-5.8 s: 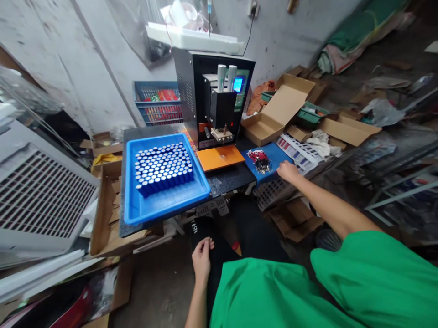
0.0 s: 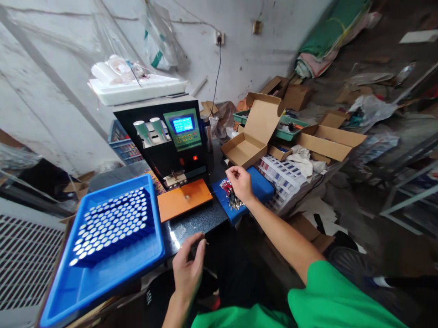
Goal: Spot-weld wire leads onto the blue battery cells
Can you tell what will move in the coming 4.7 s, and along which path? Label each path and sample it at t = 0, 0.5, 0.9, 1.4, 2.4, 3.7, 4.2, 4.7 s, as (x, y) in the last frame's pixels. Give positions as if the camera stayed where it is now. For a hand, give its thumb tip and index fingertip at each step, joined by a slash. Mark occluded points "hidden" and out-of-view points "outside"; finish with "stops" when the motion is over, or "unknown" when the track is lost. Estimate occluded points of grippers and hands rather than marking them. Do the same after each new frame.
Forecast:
batch of blue battery cells: (112, 226) (112, 226) (112, 226) (112, 226) (119, 227) (128, 226) stops
red and black wire lead: (227, 173) (195, 214) (183, 234) (188, 239) hidden (196, 229) stops
left hand: (203, 242)/(202, 235) (194, 227)/(194, 225) (183, 235)/(185, 240) (131, 272)/(128, 257) (124, 238)/(116, 217) (124, 201)/(117, 205) (122, 202)/(118, 203) (83, 202)/(83, 211)
right hand: (227, 170)/(227, 173) (195, 206)/(196, 208) (183, 232)/(185, 232) (184, 237)/(183, 242) (121, 224)/(121, 221) (194, 230)/(194, 235) stops

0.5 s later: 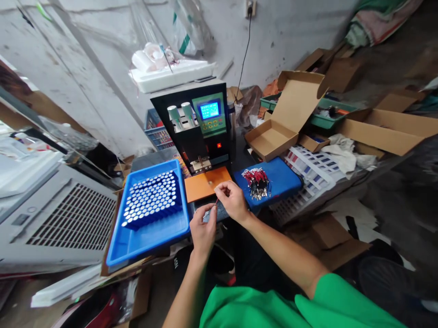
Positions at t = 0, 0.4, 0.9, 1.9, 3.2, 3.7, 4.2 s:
red and black wire lead: (216, 196) (205, 212) (210, 217) hidden (216, 210) stops
left hand: (215, 207)/(215, 206) (205, 213)/(207, 217) (164, 236)/(161, 224) (157, 209)/(150, 192) (156, 179)/(151, 181) (154, 180)/(151, 180) (126, 176)/(126, 183)
right hand: (217, 188)/(218, 191) (205, 210)/(207, 210) (206, 215)/(206, 219) (154, 197)/(154, 195) (214, 211)/(215, 215) stops

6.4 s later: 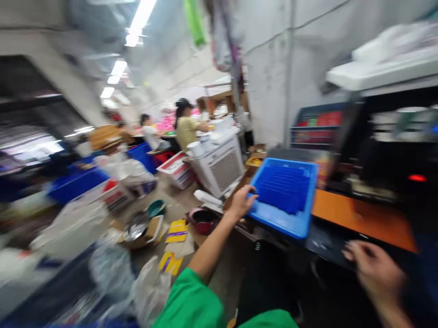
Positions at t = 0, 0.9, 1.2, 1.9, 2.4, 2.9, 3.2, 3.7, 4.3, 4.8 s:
blue battery cell: hidden (353, 187) (359, 186) (357, 187) (356, 187) (355, 187) (355, 188) (356, 188) (362, 188) (366, 191)
red and black wire lead: hidden (391, 195) (380, 186) (370, 185) (369, 184) (370, 184) (370, 185) (371, 187) (380, 194) (380, 198)
left hand: (259, 197)/(259, 193) (369, 195)/(364, 192) (372, 193)/(368, 187) (367, 193)/(367, 188) (368, 194)/(366, 189) (367, 193)/(364, 189) (367, 194)/(365, 189) (368, 193)/(367, 189) (369, 193)/(365, 186) (360, 202)/(360, 201)

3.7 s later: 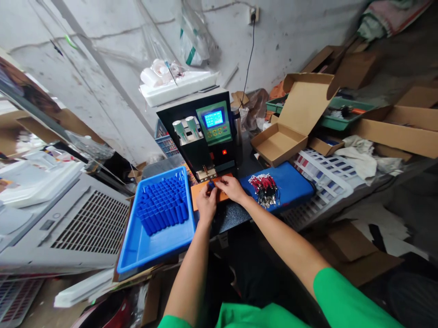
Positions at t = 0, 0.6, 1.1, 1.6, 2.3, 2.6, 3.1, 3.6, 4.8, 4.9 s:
left hand: (216, 187)/(216, 183) (216, 187)/(214, 182) (217, 195)/(217, 193) (215, 194)/(215, 193) (216, 186)/(216, 186) stops

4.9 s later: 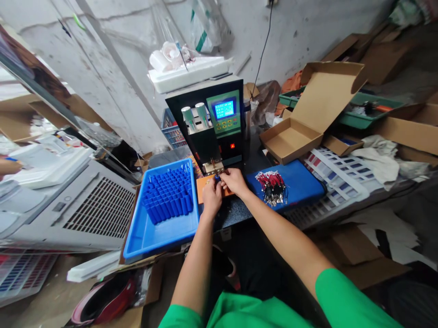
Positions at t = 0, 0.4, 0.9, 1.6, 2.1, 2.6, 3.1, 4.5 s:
blue battery cell: (216, 180) (217, 181) (217, 180) (219, 180) (249, 158) (265, 155) (278, 153) (280, 152)
red and black wire lead: (220, 177) (220, 177) (220, 177) (222, 180) (254, 158) hidden hidden hidden
right hand: (219, 174)/(221, 177) (218, 173)/(221, 177) (218, 174)/(221, 177) (220, 181)/(223, 181) (254, 155)/(252, 154) (274, 148)/(278, 151) (274, 156)/(278, 152) (270, 164)/(272, 168)

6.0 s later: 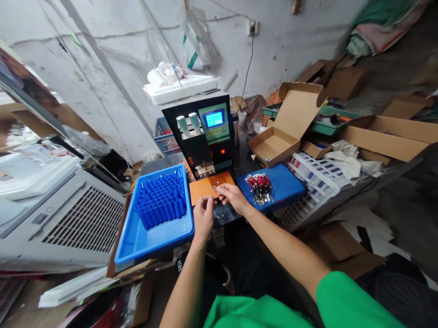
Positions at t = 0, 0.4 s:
red and black wire lead: (216, 194) (208, 205)
left hand: (212, 196)/(213, 200) (210, 205)/(210, 212)
right hand: (216, 187)/(219, 192) (208, 205)/(212, 206)

